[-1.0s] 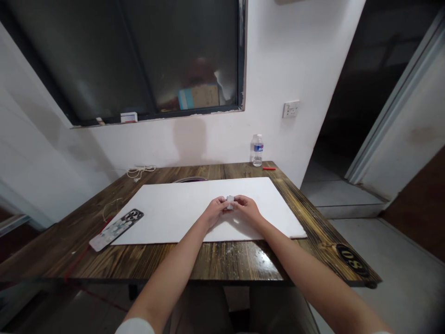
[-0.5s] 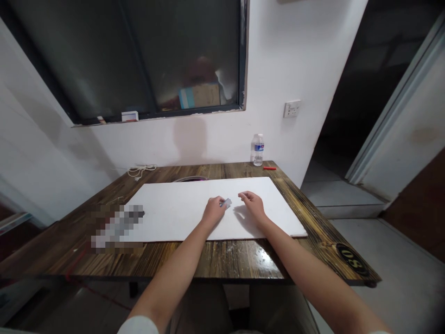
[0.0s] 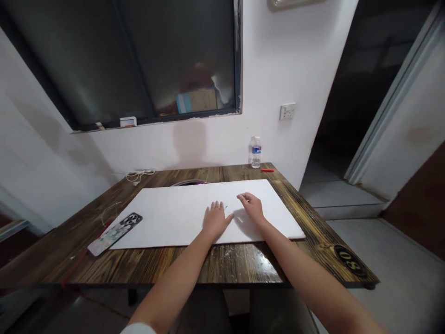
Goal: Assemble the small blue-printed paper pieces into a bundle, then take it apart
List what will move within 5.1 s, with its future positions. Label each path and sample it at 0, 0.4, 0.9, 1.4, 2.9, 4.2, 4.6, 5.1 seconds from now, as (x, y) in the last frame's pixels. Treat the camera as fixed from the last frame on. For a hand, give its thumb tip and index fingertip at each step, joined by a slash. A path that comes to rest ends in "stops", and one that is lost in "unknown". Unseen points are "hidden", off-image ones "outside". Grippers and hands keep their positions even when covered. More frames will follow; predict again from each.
small blue-printed paper pieces: (225, 208) (233, 208) (228, 205) (238, 210) (234, 210) (224, 205) (221, 204) (240, 202)
left hand: (232, 214)/(223, 203) (234, 208)/(234, 200) (223, 220)/(220, 210) (242, 214)/(243, 211) (238, 219)/(240, 216) (232, 223)/(235, 219) (222, 214)/(217, 202) (248, 212)/(250, 207)
right hand: (239, 196)/(237, 199) (241, 194)/(238, 198) (242, 193)/(240, 196) (246, 191)/(244, 195) (251, 189)/(248, 193) (257, 188)/(252, 190) stops

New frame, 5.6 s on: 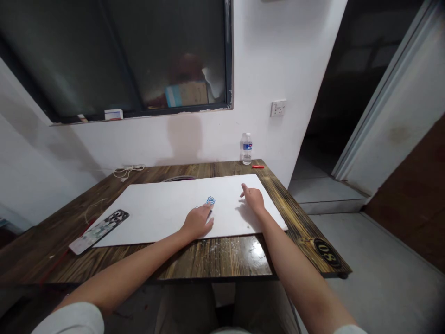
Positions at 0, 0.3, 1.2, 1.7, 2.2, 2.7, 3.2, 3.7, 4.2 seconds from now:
small blue-printed paper pieces: (210, 202) (214, 202) (219, 206) (227, 207) (222, 205) (226, 203) (217, 208) (222, 195) (222, 202)
left hand: (212, 218)/(213, 206) (223, 209)/(214, 196) (218, 215)/(214, 199) (226, 217)/(232, 217) (217, 217)/(217, 200) (235, 219)/(237, 209) (209, 220)/(212, 216) (232, 211)/(226, 196) (220, 220)/(223, 218)
right hand: (243, 185)/(241, 199) (242, 191)/(240, 200) (242, 195)/(239, 200) (242, 193)/(240, 199) (241, 196)/(237, 201) (244, 192)/(240, 198) (243, 193)/(240, 199) (240, 192)/(236, 197) (235, 195)/(229, 195)

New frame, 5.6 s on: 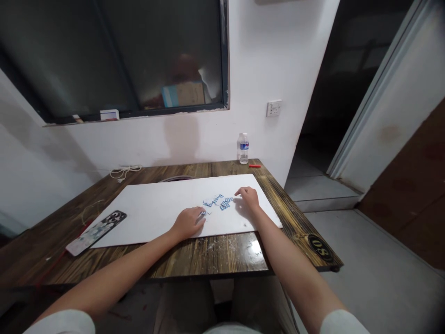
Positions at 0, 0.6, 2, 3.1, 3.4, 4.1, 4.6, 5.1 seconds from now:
left hand: (204, 220)/(206, 212) (230, 211)/(231, 202) (227, 215)/(231, 210) (229, 207)/(226, 191) (227, 218)/(230, 213) (214, 199)/(217, 194) (222, 217)/(225, 217) (213, 208)/(212, 202)

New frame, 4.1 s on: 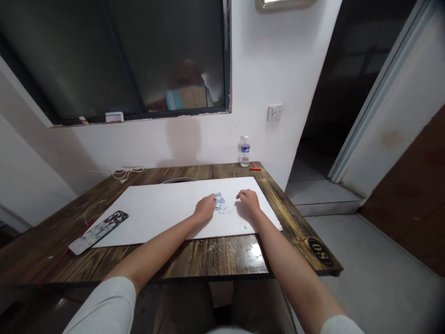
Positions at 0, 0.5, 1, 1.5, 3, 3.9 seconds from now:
small blue-printed paper pieces: (220, 202) (226, 201) (221, 202) (225, 199) (228, 211) (221, 207)
left hand: (215, 201)/(219, 195) (223, 219)/(225, 218) (214, 209)/(213, 203) (234, 216)/(238, 207) (227, 219)/(232, 217) (228, 210)/(221, 196)

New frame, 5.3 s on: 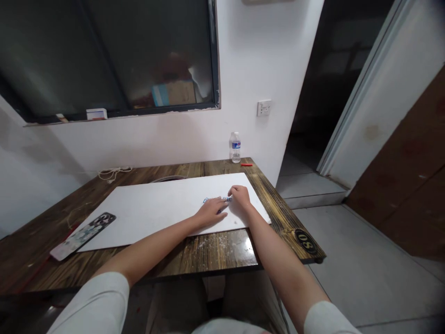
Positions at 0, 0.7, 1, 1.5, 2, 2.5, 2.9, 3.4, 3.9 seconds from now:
small blue-printed paper pieces: (218, 199) (203, 205) (205, 201) (216, 204) (211, 204) (215, 206) (210, 210) (214, 210) (214, 206)
left hand: (227, 213)/(229, 204) (205, 212)/(204, 202) (222, 215)/(223, 199) (208, 213)/(212, 212) (207, 211)/(207, 203) (224, 218)/(228, 212) (197, 216)/(200, 214) (206, 214)/(207, 203) (223, 224)/(230, 217)

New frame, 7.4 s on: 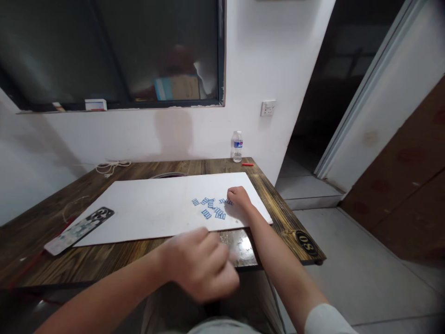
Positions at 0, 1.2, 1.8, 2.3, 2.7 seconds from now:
left hand: (223, 257)/(216, 263) (205, 211)/(208, 206) (204, 212)/(206, 201) (208, 213)/(209, 209) (207, 213)/(210, 212)

